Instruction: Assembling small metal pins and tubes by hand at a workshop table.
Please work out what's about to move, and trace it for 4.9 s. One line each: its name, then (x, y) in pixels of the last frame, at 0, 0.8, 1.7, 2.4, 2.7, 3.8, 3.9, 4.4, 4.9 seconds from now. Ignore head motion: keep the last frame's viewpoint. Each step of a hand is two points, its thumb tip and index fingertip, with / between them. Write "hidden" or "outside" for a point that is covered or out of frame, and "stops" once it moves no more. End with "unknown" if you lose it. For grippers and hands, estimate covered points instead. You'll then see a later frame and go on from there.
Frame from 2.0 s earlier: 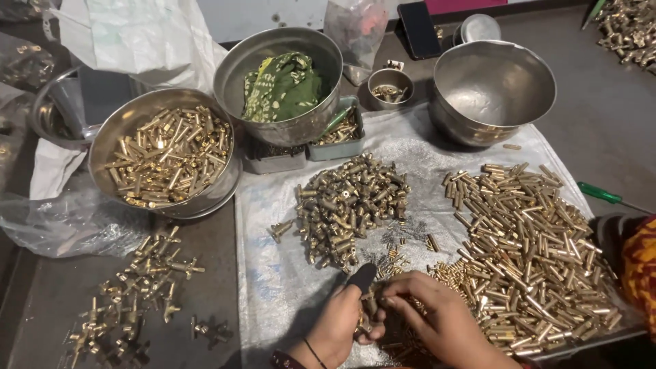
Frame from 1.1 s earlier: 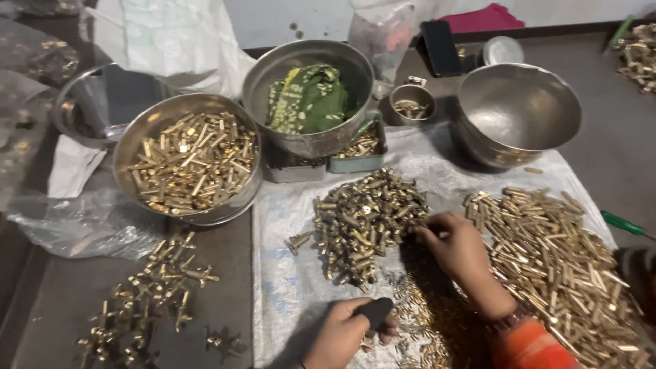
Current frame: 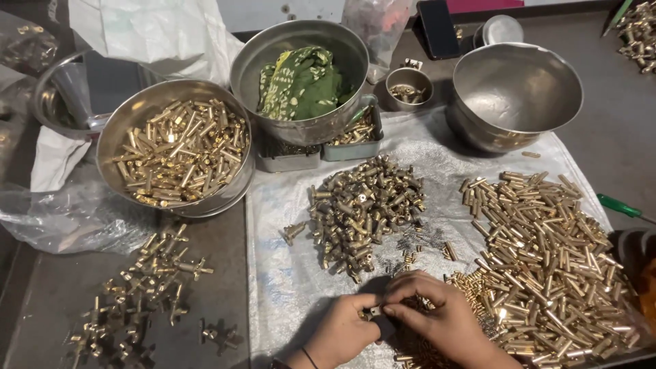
brass valve body: (373, 312) (373, 303) (365, 321) (353, 299) (357, 303) (360, 310) stops
left hand: (387, 326)/(395, 312) (390, 319)/(394, 318) (375, 305)/(385, 310) (350, 272)/(366, 292) (350, 284)/(362, 282) (359, 287)/(369, 292) (359, 287)/(370, 292) (362, 285)/(374, 292) (364, 286)/(375, 292)
right hand: (390, 310)/(393, 301) (401, 292)/(391, 274) (440, 266)/(439, 256) (407, 276)/(413, 266) (377, 305)/(379, 295) (379, 313)/(385, 305) (378, 312)/(384, 304) (376, 311)/(382, 301) (379, 308)/(385, 297)

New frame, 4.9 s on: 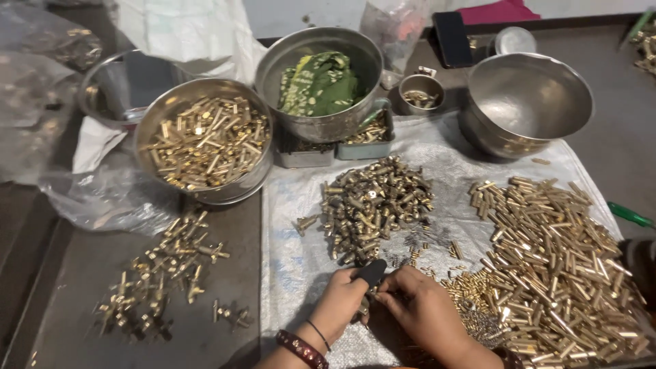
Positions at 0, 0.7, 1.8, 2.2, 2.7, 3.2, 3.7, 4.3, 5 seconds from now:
pile of assembled brass fittings: (159, 277) (147, 278) (62, 320) (121, 270) stops
brass valve body: hidden hidden hidden hidden hidden (400, 289) (413, 299) (406, 295) (415, 308)
left hand: (368, 278)/(378, 285) (250, 297)/(249, 252) (144, 303)/(128, 264) (230, 263)/(218, 227) (294, 250)/(298, 229) (404, 306)/(413, 295) (416, 318)/(429, 307) (409, 311)/(425, 291) (416, 328)/(429, 320)
right hand: (382, 298)/(388, 289) (437, 302)/(439, 298) (466, 295)/(465, 289) (464, 294)/(463, 288) (480, 292)/(480, 282) (464, 271)/(463, 252) (436, 297)/(435, 287) (457, 251)/(464, 237) (440, 295)/(432, 290)

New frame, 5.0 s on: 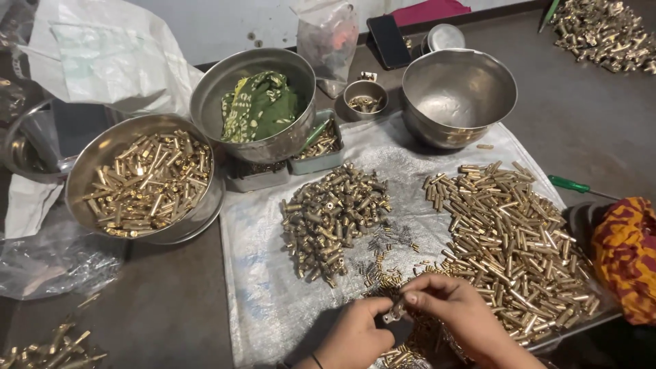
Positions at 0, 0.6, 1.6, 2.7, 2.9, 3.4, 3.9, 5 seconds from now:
brass valve body: (391, 316) (385, 330) (369, 316) hidden hidden hidden hidden hidden
brass valve body: hidden hidden hidden hidden hidden (304, 258) (366, 303) (390, 324)
left hand: (394, 336)/(405, 326) (392, 309)/(402, 322) (362, 296)/(372, 308) (307, 247)/(312, 231) (297, 256)/(308, 236) (304, 262)/(309, 249) (376, 312)/(381, 301) (396, 344)/(404, 325)
right hand: (412, 298)/(405, 294) (432, 247)/(427, 237) (388, 321)/(385, 306) (445, 292)/(443, 286) (431, 288)/(434, 279) (394, 291)/(381, 276) (401, 298)/(395, 288) (453, 259)/(443, 239)

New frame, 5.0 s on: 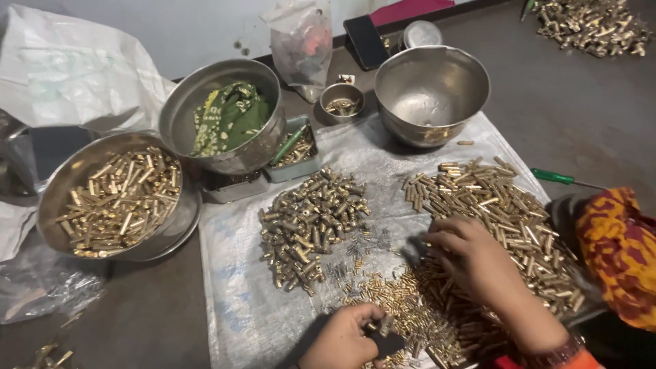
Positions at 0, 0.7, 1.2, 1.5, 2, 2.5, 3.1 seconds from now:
brass valve body: (379, 325) (363, 311) (380, 319) (376, 345) (355, 330) (349, 316) (361, 327)
brass tube: hidden (430, 263) (385, 310) hidden hidden hidden hidden
left hand: (386, 345)/(393, 325) (371, 329)/(383, 318) (380, 342)/(393, 330) (387, 329)/(393, 324) (362, 298)/(371, 318) (348, 280)/(364, 315) (356, 292)/(365, 314)
right hand: (438, 256)/(426, 236) (427, 269)/(423, 258) (394, 311)/(387, 302) (389, 336)/(378, 323) (405, 253)/(411, 244) (396, 288)/(388, 276) (372, 327)/(370, 311)

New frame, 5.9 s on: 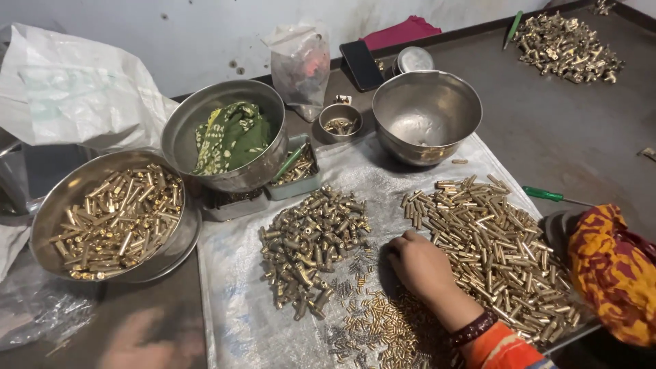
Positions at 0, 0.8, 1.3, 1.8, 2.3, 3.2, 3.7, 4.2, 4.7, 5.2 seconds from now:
brass valve body: hidden (362, 325) (355, 326) (365, 334) (372, 349) (354, 331) (351, 329) (357, 361) hidden hidden
brass valve body: hidden hidden hidden hidden hidden hidden hidden hidden (325, 297) (351, 330)
left hand: (206, 333)/(210, 305) (364, 345)/(363, 318) (368, 337)/(373, 320) (366, 348)/(378, 327) outside/(392, 353) (347, 312)/(365, 340) (343, 301)/(359, 321) (355, 345)/(367, 338) (325, 313)/(322, 299) (354, 347)/(361, 317)
right hand: (390, 257)/(393, 248) (381, 331)/(377, 319) (442, 243)/(423, 223) (389, 328)/(381, 317) (384, 341)/(380, 333) (372, 296)/(365, 283) (368, 331)/(365, 318) (374, 348)/(378, 334) (387, 336)/(387, 328) (392, 321)/(388, 295)

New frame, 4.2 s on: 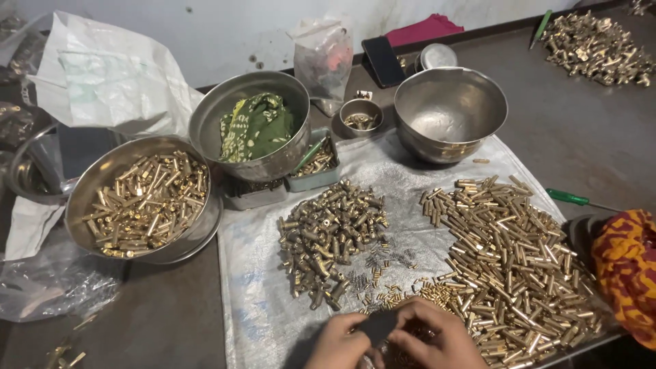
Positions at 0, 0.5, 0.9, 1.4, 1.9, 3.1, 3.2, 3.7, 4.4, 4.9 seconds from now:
brass valve body: hidden (344, 287) (369, 322) (359, 329) hidden (382, 351) (383, 348) (364, 328) (389, 319) (394, 350)
left hand: (371, 337)/(384, 331) (343, 303)/(341, 290) (372, 339)/(379, 310) (374, 343)/(382, 327) unknown
right hand: (392, 341)/(397, 328) (404, 331)/(404, 324) (411, 317)/(408, 291) (399, 242)/(398, 231) (409, 266)/(408, 248) (396, 356)/(390, 346) (398, 352)/(393, 343) (447, 273)/(446, 257) (423, 315)/(413, 302) (412, 341)/(404, 329)

